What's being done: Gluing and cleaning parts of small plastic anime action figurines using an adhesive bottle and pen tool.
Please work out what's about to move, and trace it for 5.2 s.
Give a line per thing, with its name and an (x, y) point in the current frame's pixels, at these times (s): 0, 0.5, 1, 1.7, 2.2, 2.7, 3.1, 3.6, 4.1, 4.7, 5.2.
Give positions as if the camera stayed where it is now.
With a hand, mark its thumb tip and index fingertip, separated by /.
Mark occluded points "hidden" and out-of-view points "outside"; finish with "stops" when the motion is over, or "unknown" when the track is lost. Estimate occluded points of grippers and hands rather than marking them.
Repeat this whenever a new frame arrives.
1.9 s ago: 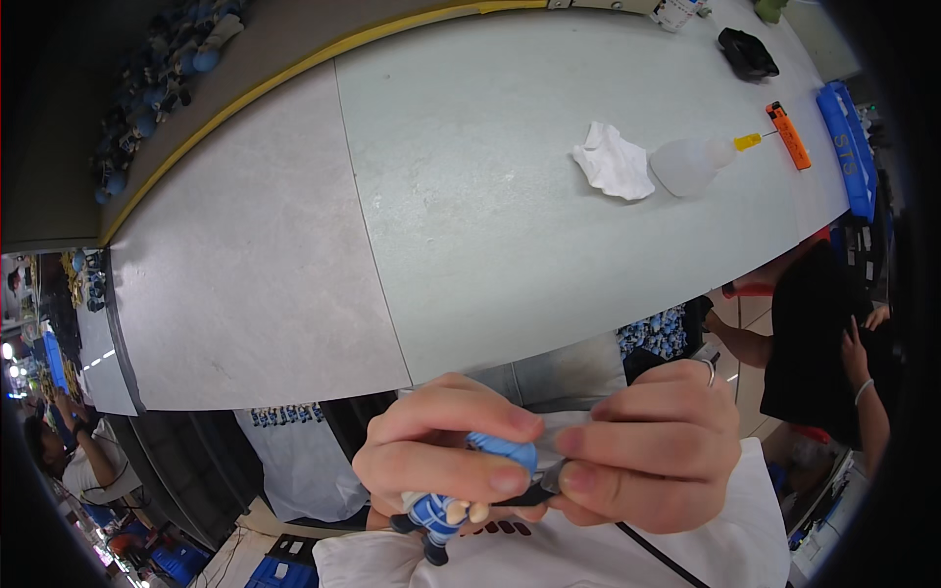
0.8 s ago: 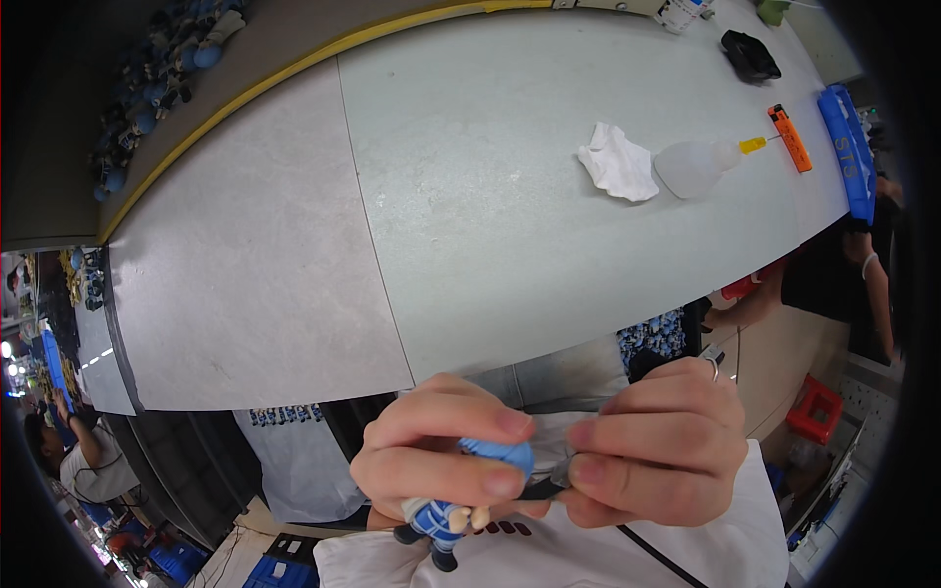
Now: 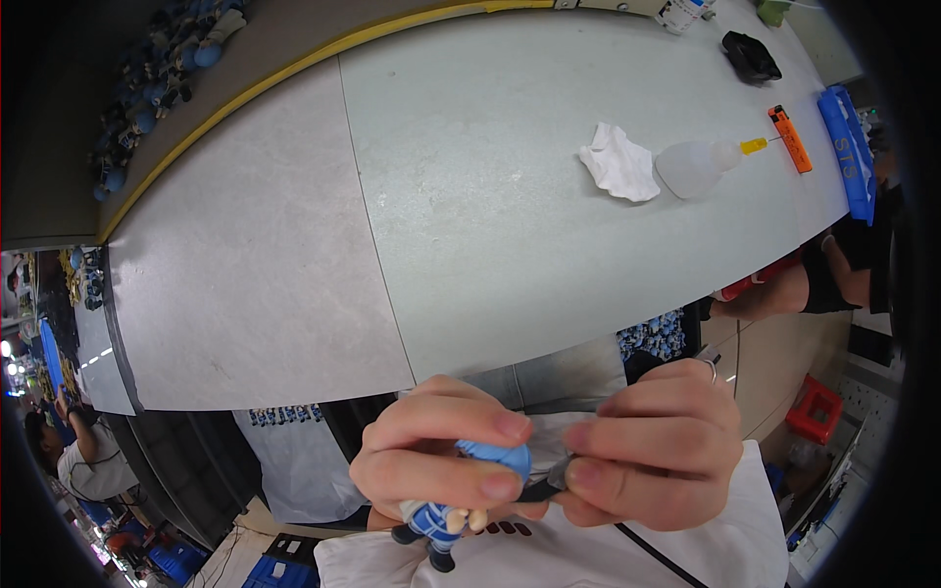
blue-haired anime figurine: (465, 491) (464, 494) (462, 498) (455, 490) (483, 479) (490, 483) (485, 488) stops
left hand: (551, 511)/(501, 484) (552, 503)/(499, 481) (547, 506)/(493, 488) (544, 486)/(483, 475) (553, 502)/(511, 469) (563, 514)/(519, 471) (549, 511)/(523, 470) (544, 507)/(522, 474) (541, 512)/(514, 476) (547, 514)/(506, 479) (552, 513)/(508, 481)

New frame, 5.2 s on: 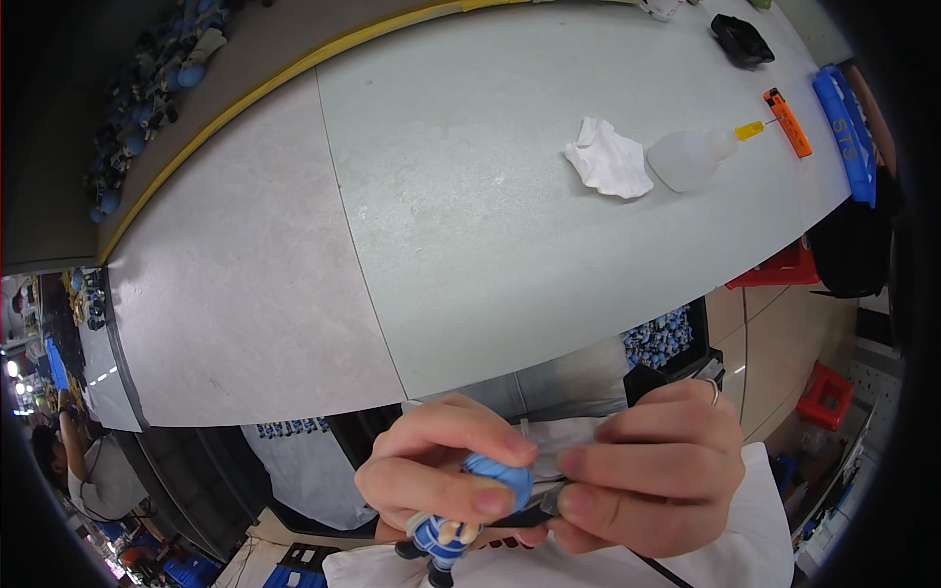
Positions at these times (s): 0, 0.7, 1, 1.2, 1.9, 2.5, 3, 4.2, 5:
blue-haired anime figurine: (469, 506) (498, 499) (506, 462) (509, 477) (515, 503) (510, 503) (505, 506) (494, 507) (502, 508)
black pen-style craft knife: (554, 500) (615, 460) (603, 471) (583, 481) (561, 512) (559, 517) stops
left hand: (547, 528)/(497, 499) (560, 554)/(510, 452) (507, 499)/(494, 376) (525, 531)/(478, 403) (556, 559)/(521, 496) (555, 561)/(507, 504) (556, 552)/(500, 512) (542, 570)/(503, 496) (553, 556)/(528, 463)
right hand: (539, 524)/(572, 495) (597, 480)/(633, 446) (587, 505)/(623, 460) (575, 509)/(604, 472) (545, 528)/(576, 504) (536, 538)/(572, 513) (533, 543)/(571, 519) (524, 540)/(558, 523) (531, 545)/(563, 523)

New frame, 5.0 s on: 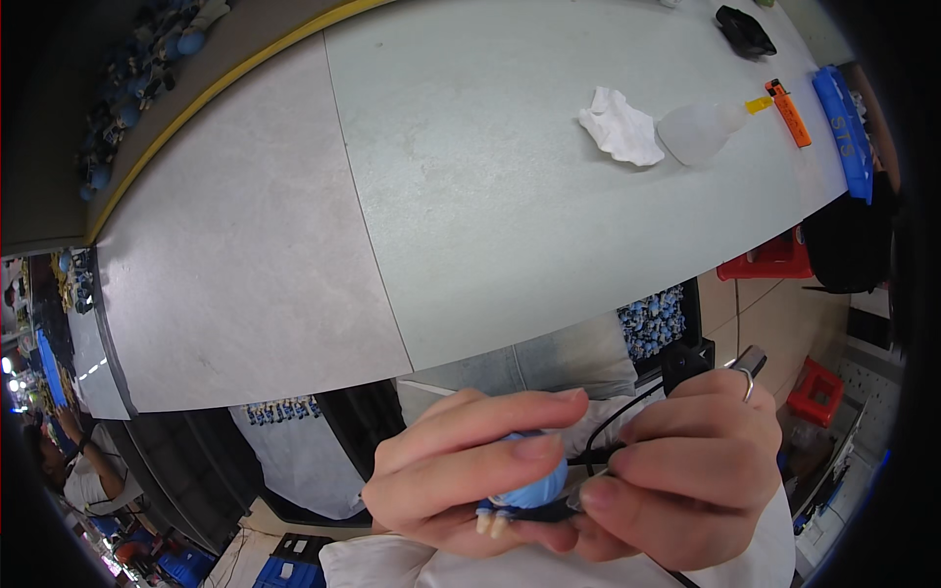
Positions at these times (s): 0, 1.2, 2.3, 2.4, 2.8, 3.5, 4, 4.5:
blue-haired anime figurine: (522, 487) (500, 493) (507, 488) (510, 486) (499, 488) (504, 490) (498, 485) (489, 487)
left hand: (577, 537)/(552, 434) (550, 557)/(504, 500) (566, 509)/(465, 470) (566, 498)/(457, 473) (564, 511)/(454, 475) (562, 506)/(488, 487) (552, 498)/(489, 485) (545, 496)/(440, 479)
right hand: (553, 526)/(590, 499) (552, 511)/(603, 490) (541, 517)/(591, 497) (539, 516)/(590, 499) (534, 517)/(580, 501) (538, 522)/(582, 503) (530, 516)/(580, 497) (516, 516)/(574, 496)

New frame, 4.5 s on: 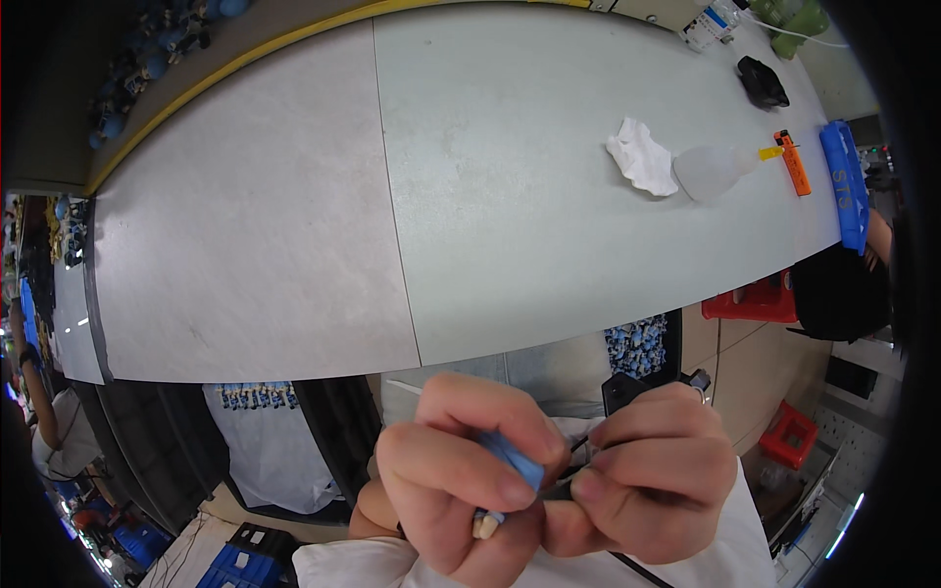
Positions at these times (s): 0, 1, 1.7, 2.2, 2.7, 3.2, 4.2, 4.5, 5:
left hand: (558, 489)/(455, 469) (563, 500)/(461, 474) (561, 498)/(474, 478) (585, 492)/(490, 477) (568, 492)/(459, 476) (583, 510)/(487, 485) (564, 499)/(464, 483) (563, 546)/(509, 488) (557, 532)/(510, 485)
right hand: (517, 514)/(577, 495) (520, 519)/(576, 500) (522, 515)/(576, 503) (526, 507)/(579, 500) (515, 525)/(578, 500) (517, 526)/(576, 504) (529, 514)/(573, 503) (532, 517)/(578, 505) (541, 507)/(584, 504)

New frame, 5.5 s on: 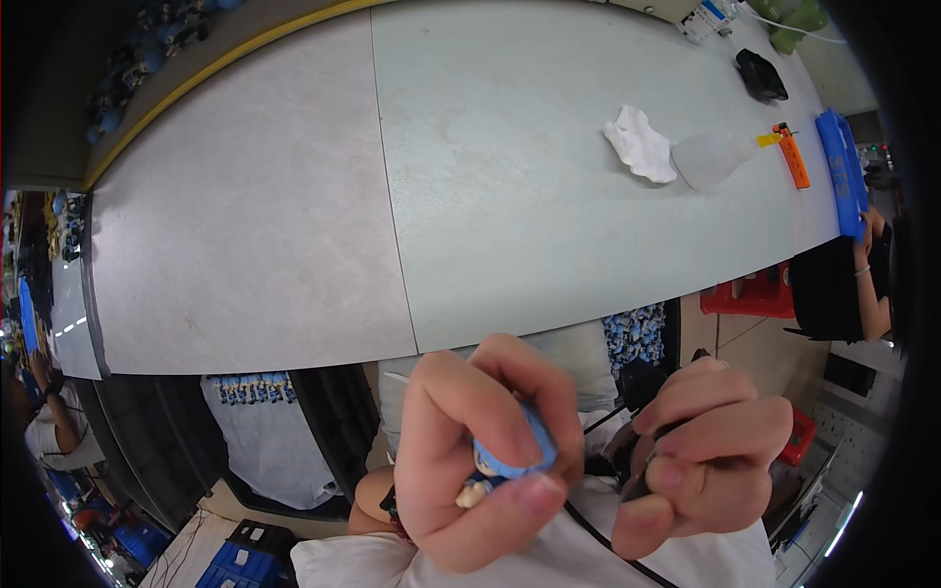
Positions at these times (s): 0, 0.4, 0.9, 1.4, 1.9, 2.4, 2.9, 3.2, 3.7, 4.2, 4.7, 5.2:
blue-haired anime figurine: (507, 459) (502, 450) (518, 467) (523, 469) (519, 472) (523, 470) (527, 472) (518, 468) (521, 467) (495, 438) (532, 421) (555, 409)
black pen-style craft knife: (641, 479) (622, 447) (567, 488) (569, 491) (569, 491) (577, 490) (595, 491) (652, 470) (576, 483) (669, 444) (800, 328) (794, 286)
left hand: (556, 479)/(511, 425) (534, 514)/(489, 427) (546, 522)/(501, 445) (535, 522)/(503, 467) (535, 526)/(519, 467) (535, 537)/(519, 466) (538, 541)/(532, 476) (572, 480)/(483, 428) (565, 520)/(513, 464) (547, 452)/(544, 417) (592, 472)/(583, 323) (605, 448)/(570, 362)
right hand: (585, 519)/(655, 480) (585, 489)/(645, 445) (534, 503)/(580, 487) (537, 509)/(582, 499) (554, 496)/(580, 501) (568, 484)/(590, 497) (552, 496)/(596, 490) (605, 527)/(680, 461) (530, 512)/(588, 491) (654, 480)/(692, 427) (869, 384)/(864, 339) (833, 294)/(823, 239)

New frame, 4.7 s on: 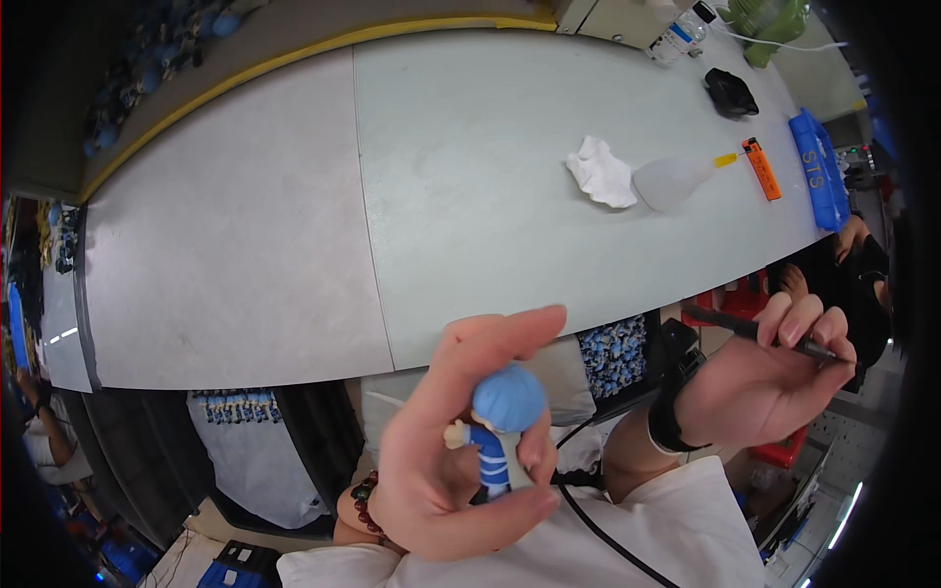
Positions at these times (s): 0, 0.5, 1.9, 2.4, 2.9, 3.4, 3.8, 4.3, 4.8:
blue-haired anime figurine: (500, 423) (523, 416) (504, 472) (504, 477) (510, 473) (507, 471) (503, 483) (504, 468) (501, 469)
black pen-style craft knife: (765, 334) (757, 294) (608, 461) (596, 463) (597, 469) (596, 464) stops
left hand: (556, 467)/(545, 337) (573, 451)/(535, 372) (555, 497)/(531, 419) (560, 503)/(541, 434) (550, 486)/(549, 432) (560, 491)/(548, 433) (569, 496)/(541, 449) (552, 494)/(537, 432) (558, 476)/(549, 434)
right hand: (841, 379)/(831, 338) (795, 299)/(786, 248) (592, 489)/(606, 421) (579, 484)/(595, 428) (577, 487)/(596, 434) (576, 486)/(593, 435) (574, 488)/(591, 439) (572, 493)/(591, 438) (572, 490)/(597, 433)

